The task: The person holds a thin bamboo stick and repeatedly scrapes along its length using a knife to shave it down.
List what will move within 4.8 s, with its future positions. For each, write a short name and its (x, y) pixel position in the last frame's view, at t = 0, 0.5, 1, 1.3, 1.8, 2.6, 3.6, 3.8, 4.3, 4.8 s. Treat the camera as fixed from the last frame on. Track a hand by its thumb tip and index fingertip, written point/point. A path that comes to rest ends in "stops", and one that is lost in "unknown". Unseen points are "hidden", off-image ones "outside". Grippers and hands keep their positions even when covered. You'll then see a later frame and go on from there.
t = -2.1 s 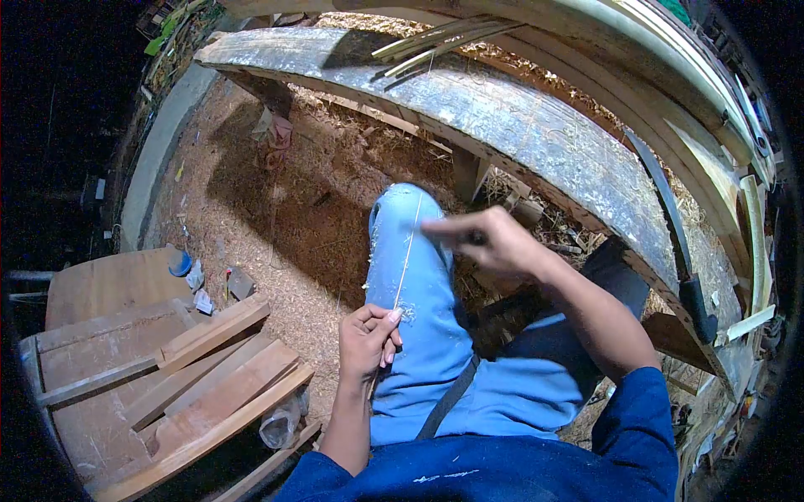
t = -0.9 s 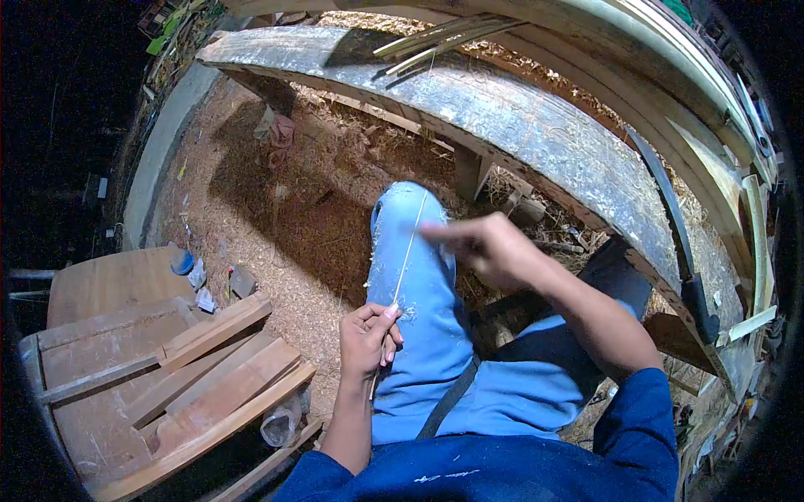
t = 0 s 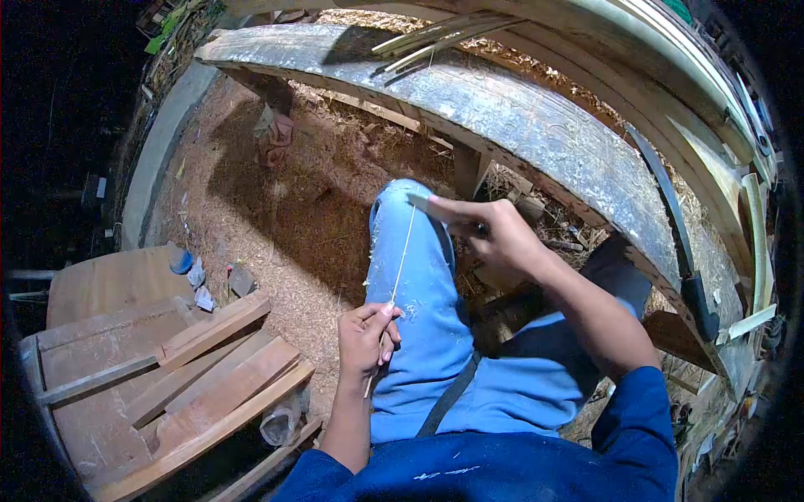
small knife: (455, 218) (452, 221) (450, 226) (443, 249) (441, 255) (451, 221) (443, 246) (436, 265) (434, 285) (444, 240)
right hand: (469, 247)/(427, 215) (456, 237)/(426, 205) (464, 238)/(422, 211) (474, 261)/(417, 240) (473, 272)/(415, 243) (466, 240)/(431, 204) (454, 266)/(415, 238) (446, 277)/(408, 253) (451, 295)/(405, 274) (468, 271)/(417, 225)

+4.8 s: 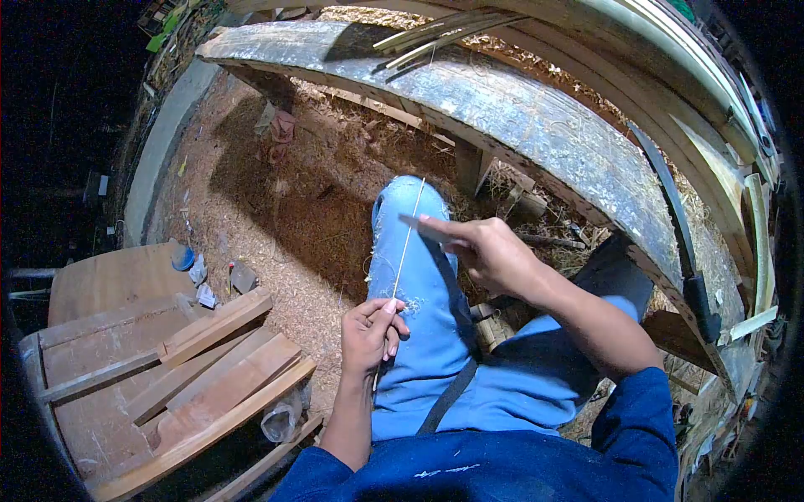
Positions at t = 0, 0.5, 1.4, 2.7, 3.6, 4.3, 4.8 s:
small knife: (446, 237) (440, 257) (436, 271) (445, 238) (444, 241) (444, 256) (467, 204)
right hand: (469, 268)/(419, 222) (472, 279)/(413, 244) (466, 286)/(407, 256) (471, 268)/(422, 219) (467, 264)/(420, 222) (469, 273)/(414, 241) (486, 229)/(459, 184)

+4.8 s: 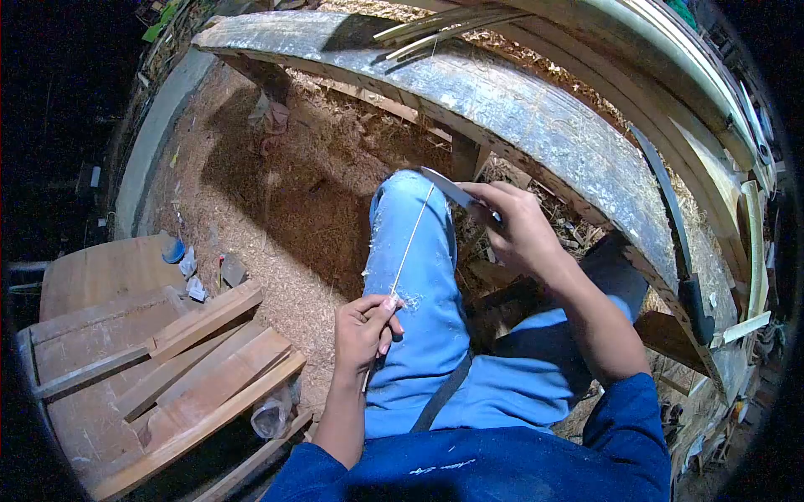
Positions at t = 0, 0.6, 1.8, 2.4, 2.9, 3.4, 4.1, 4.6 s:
thin bamboo stick: (394, 284) (398, 286) (388, 261) (396, 255) (402, 241) (395, 262) stops
small knife: (465, 200) (444, 186) (464, 162) (455, 170) (437, 225) (432, 234) (429, 262) (434, 242)
left hand: (391, 299)/(401, 304) (397, 305)/(402, 299) (389, 276)/(381, 280) (373, 291)/(374, 287) (370, 293)/(372, 289) (363, 314)/(367, 311) (370, 309)/(369, 304) (372, 306)/(371, 300)
right hand: (483, 225)/(457, 179) (416, 203)/(426, 210) (436, 167)/(437, 182) (451, 164)/(452, 164) (457, 236)/(421, 202) (459, 257)/(415, 211) (455, 280)/(404, 245) (457, 266)/(416, 223)

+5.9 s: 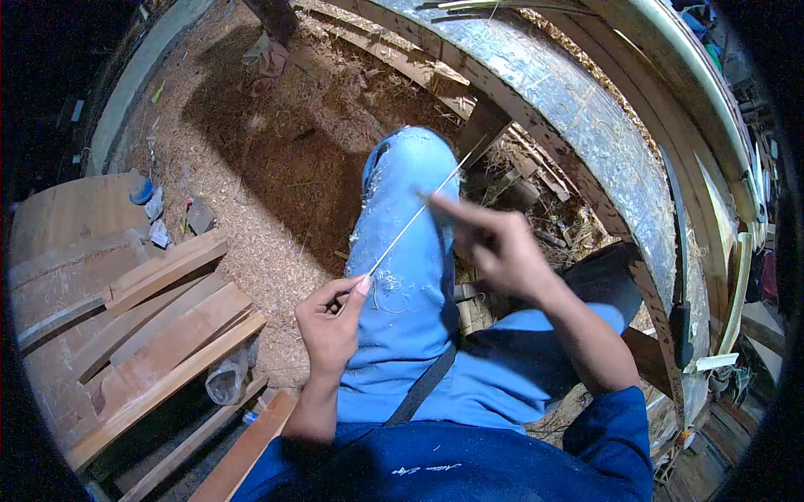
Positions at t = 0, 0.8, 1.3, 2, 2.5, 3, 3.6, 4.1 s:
thin bamboo stick: (407, 227) (407, 217) (414, 207) (413, 208) (413, 206) stops
small knife: (457, 222) (461, 204) (443, 232) (453, 210) (460, 210) (436, 249) (450, 223) (441, 241)
right hand: (479, 248)/(435, 197) (473, 230)/(448, 174) (461, 247)/(428, 201) (467, 236)/(440, 181) (479, 235)/(447, 185) (453, 263)/(410, 223) (466, 246)/(426, 196) (460, 263)/(417, 215)

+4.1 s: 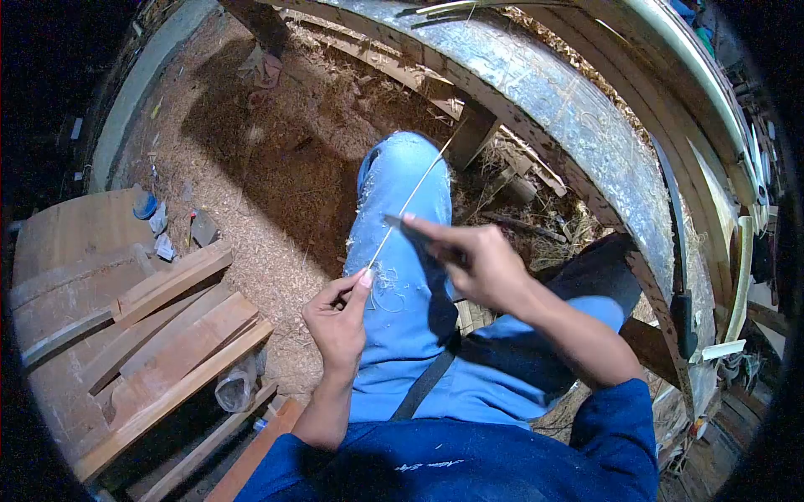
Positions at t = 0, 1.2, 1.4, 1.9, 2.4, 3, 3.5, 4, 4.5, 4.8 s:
thin bamboo stick: (407, 205) (405, 207) (400, 216) (392, 224) (392, 228) (398, 221) (403, 208) stops
small knife: (432, 242) (436, 226) (457, 187) (423, 239) (444, 203) (441, 209) (418, 253) (435, 220) (438, 211) (431, 221)
left hand: (368, 277)/(364, 268) (367, 279)/(362, 270) (362, 289)/(356, 280) (357, 301)/(352, 292) (358, 300)/(353, 292) (361, 297)/(357, 288) (363, 279)/(358, 272) stops
right hand: (453, 262)/(407, 218) (447, 248)/(412, 209) (460, 207)/(435, 160) (440, 251)/(399, 216) (448, 221)/(419, 176) (457, 237)/(420, 192) (446, 270)/(397, 231) (445, 240)/(412, 197) (456, 233)/(418, 188) (443, 244)/(408, 197)

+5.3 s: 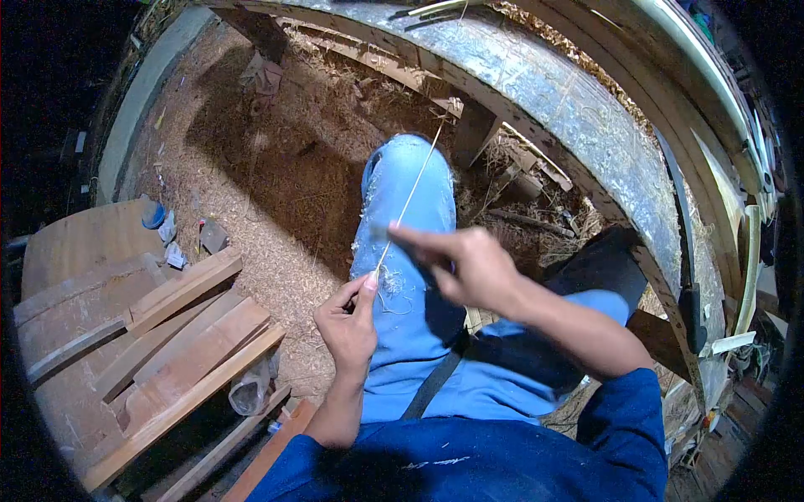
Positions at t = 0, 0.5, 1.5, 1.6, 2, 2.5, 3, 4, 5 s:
small knife: (423, 251) (446, 202) (426, 254) (428, 246) (447, 207) (426, 257) (425, 251) (421, 267) (422, 249)
right hand: (438, 267)/(395, 229) (453, 230)/(420, 182) (445, 278)/(397, 234) (450, 264)/(404, 226) (455, 227)/(422, 180) (438, 267)/(397, 230) (452, 267)/(400, 236) (451, 276)/(393, 247) (445, 269)/(397, 229)

